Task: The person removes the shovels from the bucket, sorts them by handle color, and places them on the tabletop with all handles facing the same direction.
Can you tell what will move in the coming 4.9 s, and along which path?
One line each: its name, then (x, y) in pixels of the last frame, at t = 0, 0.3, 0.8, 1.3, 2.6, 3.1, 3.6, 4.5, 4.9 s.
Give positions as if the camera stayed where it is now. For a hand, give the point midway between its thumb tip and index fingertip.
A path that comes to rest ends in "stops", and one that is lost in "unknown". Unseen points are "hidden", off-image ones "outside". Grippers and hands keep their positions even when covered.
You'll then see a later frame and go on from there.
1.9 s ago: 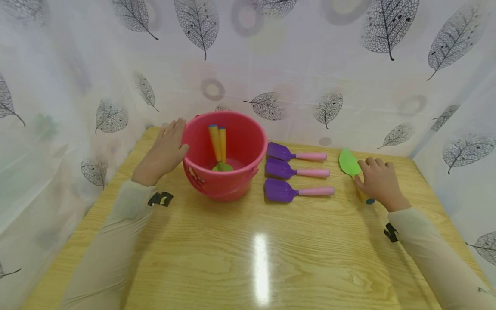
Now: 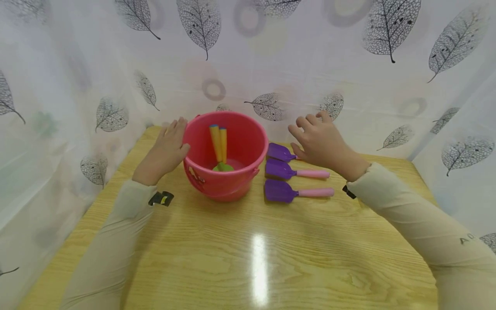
right hand: (293, 135) (277, 136) (255, 133) (238, 130) (217, 144) (213, 149) (212, 150) (215, 148) (218, 148)

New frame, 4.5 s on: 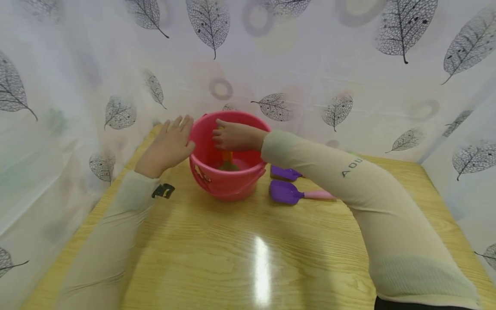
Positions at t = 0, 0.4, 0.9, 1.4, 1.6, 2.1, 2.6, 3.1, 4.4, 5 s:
green toy shovel with yellow handle: (226, 156) (228, 156) (229, 157) (229, 158) (229, 158) (229, 152) (235, 144) (238, 141) (246, 132) (250, 131)
right hand: (221, 147) (224, 148) (226, 151) (228, 154) (228, 154) (228, 145) (240, 131) (248, 131) (261, 128) (264, 130)

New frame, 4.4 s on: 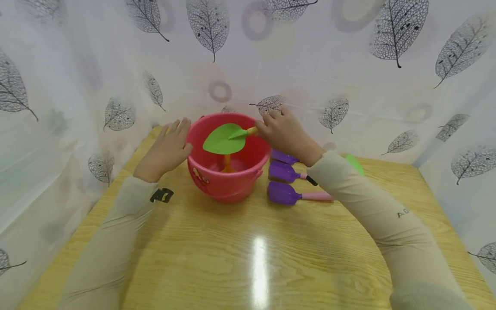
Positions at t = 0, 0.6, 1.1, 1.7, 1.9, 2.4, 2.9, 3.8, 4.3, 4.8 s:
green toy shovel with yellow handle: (245, 133) (249, 132) (256, 125) (269, 121) (273, 120) (281, 120) (292, 121) (309, 126) (319, 128) (332, 131)
right hand: (259, 129) (263, 131) (270, 127) (282, 123) (285, 123) (294, 124) (304, 126) (321, 129) (331, 131) (345, 135)

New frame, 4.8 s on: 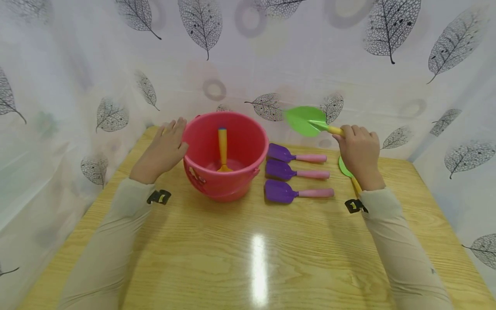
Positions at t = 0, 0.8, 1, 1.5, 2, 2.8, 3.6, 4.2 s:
green toy shovel with yellow handle: (327, 128) (351, 133) (358, 136) (369, 140) (380, 143) (392, 152) (394, 162) (393, 167)
right hand: (340, 132) (365, 138) (370, 140) (381, 145) (393, 149) (404, 160) (406, 174) (406, 176)

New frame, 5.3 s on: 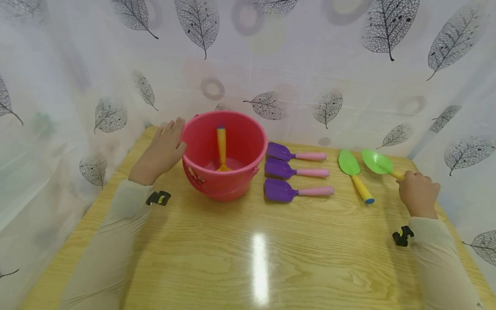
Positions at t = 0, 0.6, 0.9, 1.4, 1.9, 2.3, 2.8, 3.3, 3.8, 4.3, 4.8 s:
green toy shovel with yellow handle: (393, 173) (392, 174) (393, 175) (388, 174) (386, 174) (385, 174) (383, 177) (381, 179) (380, 179) (378, 170) (378, 170)
right hand: (404, 183) (402, 185) (401, 184) (398, 184) (396, 185) (398, 186) (391, 190) (388, 192) (387, 187) (385, 183) (385, 179)

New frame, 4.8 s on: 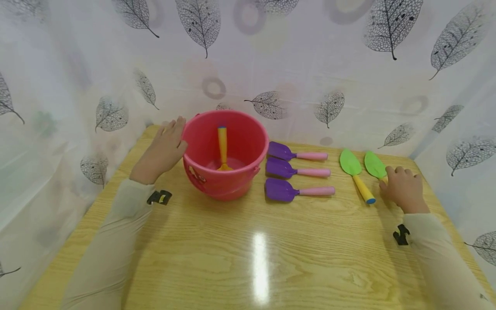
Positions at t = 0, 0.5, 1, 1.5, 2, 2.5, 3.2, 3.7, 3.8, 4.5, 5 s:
right hand: (387, 179) (382, 173) (371, 165) (358, 161) (347, 158) (337, 154) (321, 149) (302, 149) (301, 149) (288, 144) (279, 140)

